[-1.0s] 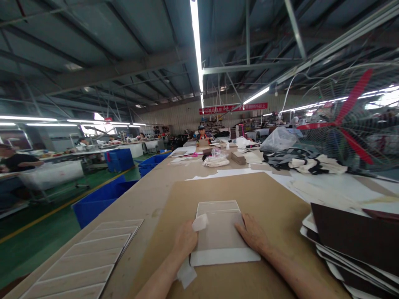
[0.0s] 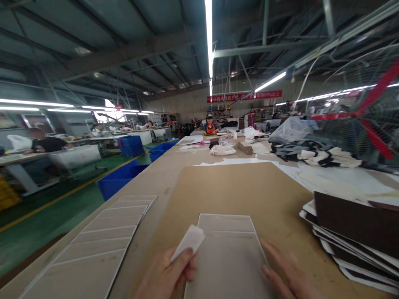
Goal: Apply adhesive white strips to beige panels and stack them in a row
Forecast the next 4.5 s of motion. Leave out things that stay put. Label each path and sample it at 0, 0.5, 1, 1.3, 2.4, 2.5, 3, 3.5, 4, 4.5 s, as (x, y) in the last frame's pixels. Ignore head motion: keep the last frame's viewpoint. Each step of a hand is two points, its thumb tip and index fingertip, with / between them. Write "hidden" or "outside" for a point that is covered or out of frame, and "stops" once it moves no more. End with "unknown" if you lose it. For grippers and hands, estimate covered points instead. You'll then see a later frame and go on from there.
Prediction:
bundle of white strips: (189, 243) (203, 241) (209, 244) (202, 269) (210, 273) stops
white adhesive strip: hidden (223, 247) (237, 246) (271, 235) (226, 242) (227, 242) (229, 244) (229, 244) (226, 242) (218, 239)
left hand: (192, 245)/(194, 259) (224, 246)/(218, 238) (229, 258)/(226, 247) (195, 278)/(203, 275) (193, 272)/(203, 244) (194, 272)/(203, 244) (193, 272)/(204, 244) (193, 263)/(205, 243) stops
right hand: (263, 268)/(255, 251) (228, 236)/(228, 244) (244, 222)/(239, 225) (243, 207)/(247, 213) (208, 236)/(208, 230) (209, 236)/(208, 230) (214, 237)/(213, 229) (248, 237)/(249, 232) (248, 234)/(249, 227) (225, 247)/(221, 228)

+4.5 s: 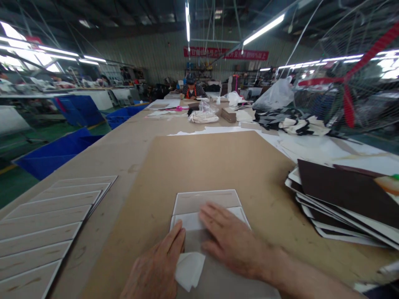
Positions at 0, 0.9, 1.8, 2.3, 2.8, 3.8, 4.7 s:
beige panel with brown back: (218, 272) (218, 272) (386, 158) (323, 182) stops
beige panel with brown back: (207, 199) (207, 199) (207, 199) (211, 233) (219, 273) (226, 263) (226, 263)
bundle of white strips: (190, 269) hidden hidden (180, 243) (163, 279) (202, 286) (194, 289)
white adhesive strip: hidden hidden hidden hidden hidden (240, 275) (209, 234)
right hand: (210, 240)/(204, 214) (230, 281)/(223, 264) outside (261, 259)/(254, 227) outside/(268, 285) (259, 228)/(255, 235) (188, 226)/(193, 227)

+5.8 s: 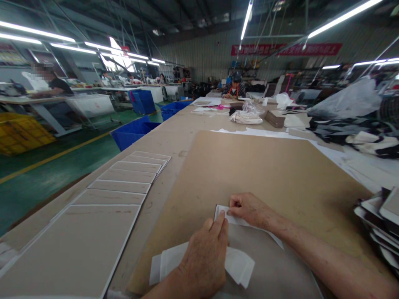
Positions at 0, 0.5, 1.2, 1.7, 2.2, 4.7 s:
beige panel with brown back: (263, 262) (263, 262) (263, 262) (263, 262) (263, 262) outside
bundle of white strips: (238, 266) (237, 264) (236, 258) (236, 258) (235, 258) hidden
white adhesive strip: (251, 224) (254, 217) (255, 216) (253, 216) (254, 216) hidden
left hand: (219, 255)/(226, 221) (218, 243)/(227, 221) (214, 240)/(230, 218) unknown
right hand: (230, 212)/(233, 214) (282, 219)/(282, 218) (289, 222)/(288, 216) (289, 222)/(290, 213) (293, 225)/(291, 213) outside

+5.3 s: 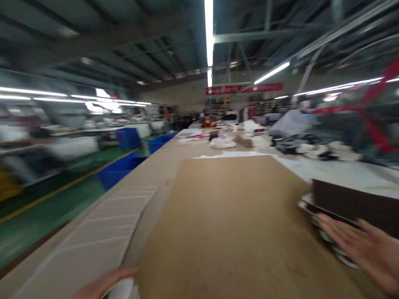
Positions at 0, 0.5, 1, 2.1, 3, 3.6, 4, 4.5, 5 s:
beige panel with brown back: (78, 266) (78, 266) outside outside (216, 261) stops
bundle of white strips: hidden outside (42, 248) outside (142, 262) (167, 246) (189, 278) (185, 274) (187, 271)
white adhesive strip: hidden hidden hidden hidden hidden (201, 267) (219, 229) (194, 228) (193, 230)

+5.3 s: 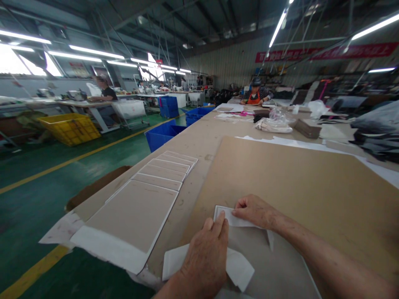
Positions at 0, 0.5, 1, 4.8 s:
white adhesive strip: (245, 223) (245, 222) (253, 217) hidden
right hand: (236, 213)/(239, 218) (235, 212)/(239, 216) (280, 216)/(280, 213) unknown

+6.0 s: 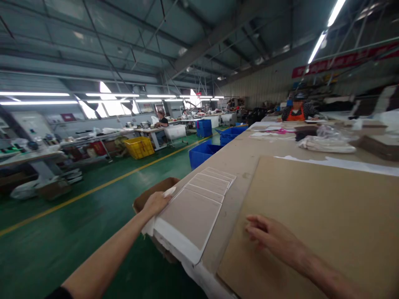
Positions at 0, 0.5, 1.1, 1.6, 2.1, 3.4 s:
beige panel with white edging: (185, 220) (187, 221) (287, 276) outside outside outside
bundle of white strips: (169, 192) (169, 200) (212, 210) (282, 255) hidden (287, 258)
left hand: (172, 196)/(166, 201) (171, 202)/(166, 205) (220, 215)/(218, 222) (305, 273)/(285, 270) unknown
right hand: (253, 231)/(246, 224) (214, 211)/(219, 213) (346, 269)/(351, 276) outside outside outside

